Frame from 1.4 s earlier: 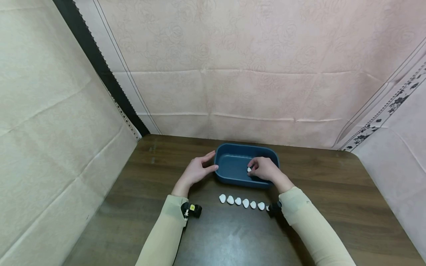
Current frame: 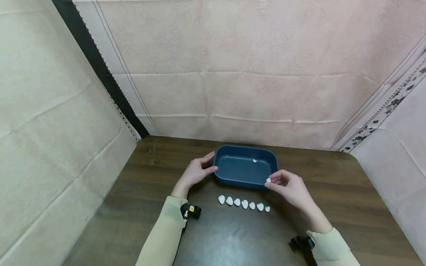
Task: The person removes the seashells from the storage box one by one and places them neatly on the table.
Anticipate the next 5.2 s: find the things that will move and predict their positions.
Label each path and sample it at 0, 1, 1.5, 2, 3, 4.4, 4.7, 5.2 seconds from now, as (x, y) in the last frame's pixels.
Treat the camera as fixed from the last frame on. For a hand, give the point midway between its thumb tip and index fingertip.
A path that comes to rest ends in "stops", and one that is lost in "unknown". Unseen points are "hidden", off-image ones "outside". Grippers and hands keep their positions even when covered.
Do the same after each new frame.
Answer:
small white seashell: (268, 180) (274, 210) stops
right hand: (267, 181) (272, 212) (272, 214) (272, 213) (272, 214) (257, 163) (252, 160) (250, 163)

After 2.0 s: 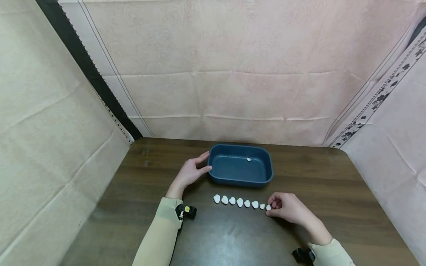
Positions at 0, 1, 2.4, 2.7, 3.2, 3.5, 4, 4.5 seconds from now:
right hand: (266, 210) (267, 210) (250, 161) (246, 158) (244, 162) (243, 162) (243, 165) (241, 165)

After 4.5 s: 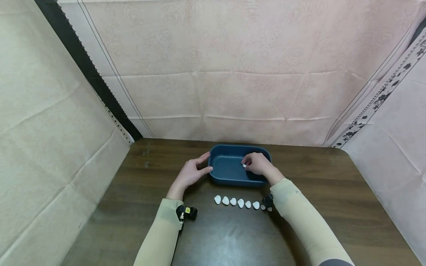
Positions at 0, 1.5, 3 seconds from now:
small white seashell: (244, 166) (270, 176) hidden
right hand: (242, 166) (269, 177) (280, 188)

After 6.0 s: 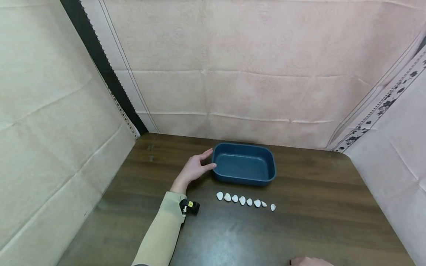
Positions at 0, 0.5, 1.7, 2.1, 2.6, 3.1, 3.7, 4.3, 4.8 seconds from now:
small white seashell: hidden hidden (290, 216) (285, 202) (287, 207) (286, 209) hidden hidden (278, 210)

